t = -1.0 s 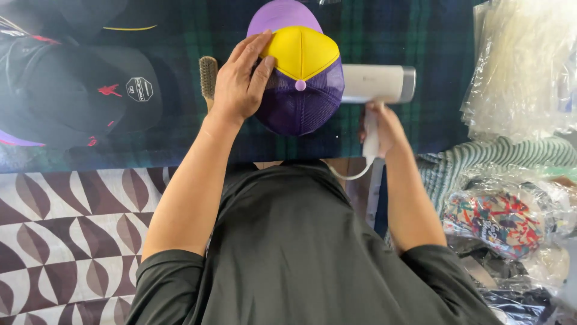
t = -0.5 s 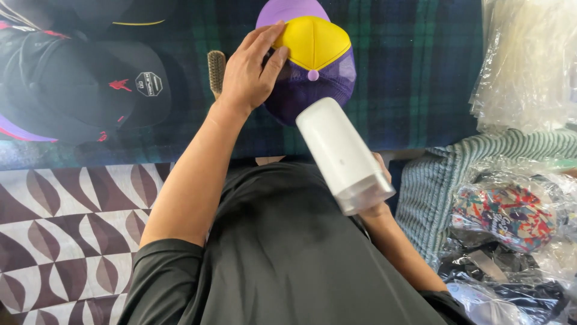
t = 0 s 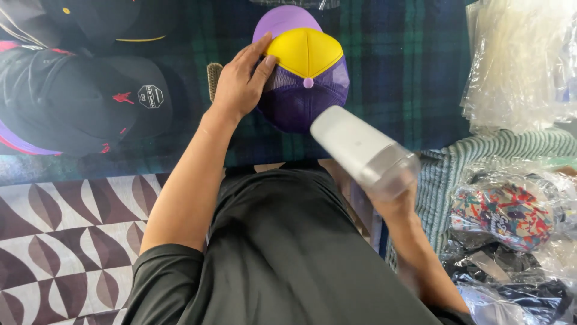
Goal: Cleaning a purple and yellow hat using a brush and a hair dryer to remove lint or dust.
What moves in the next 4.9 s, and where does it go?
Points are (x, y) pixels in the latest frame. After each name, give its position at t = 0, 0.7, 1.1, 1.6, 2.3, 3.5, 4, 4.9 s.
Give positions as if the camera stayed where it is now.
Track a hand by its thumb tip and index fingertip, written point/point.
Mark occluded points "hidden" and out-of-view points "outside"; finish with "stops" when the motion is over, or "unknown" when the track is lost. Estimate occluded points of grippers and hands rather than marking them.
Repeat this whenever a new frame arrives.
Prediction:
white hair dryer: (364, 152) (381, 17) (371, 18) outside (368, 1) (396, 101) (383, 121) (364, 159)
left hand: (273, 60)/(268, 35) (265, 78)/(258, 50) stops
right hand: (364, 172)/(383, 152) (372, 62)/(396, 56) (371, 67)/(388, 48) (374, 20)/(377, 6) (385, 19)/(385, 15) (377, 120)/(379, 124) (377, 149)/(405, 127) (367, 148)/(363, 148)

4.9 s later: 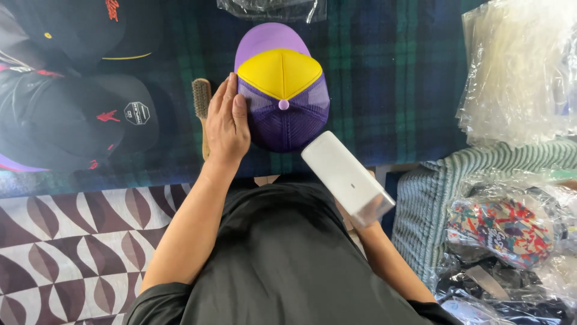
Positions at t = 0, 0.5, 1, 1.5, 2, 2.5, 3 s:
white hair dryer: (347, 178) (381, 81) (412, 116) (161, 127) (229, 129) (286, 165) (222, 167)
left hand: (240, 102)/(233, 74) (237, 101)/(232, 73) (288, 164)/(279, 132) (231, 187)/(213, 158) (241, 158)/(223, 142) (257, 192)/(247, 175) (237, 187)/(216, 165)
right hand: (350, 168)/(346, 167) (370, 110)/(370, 119) (367, 150)/(371, 154) (254, 169)/(246, 139) (312, 95)/(314, 74) stops

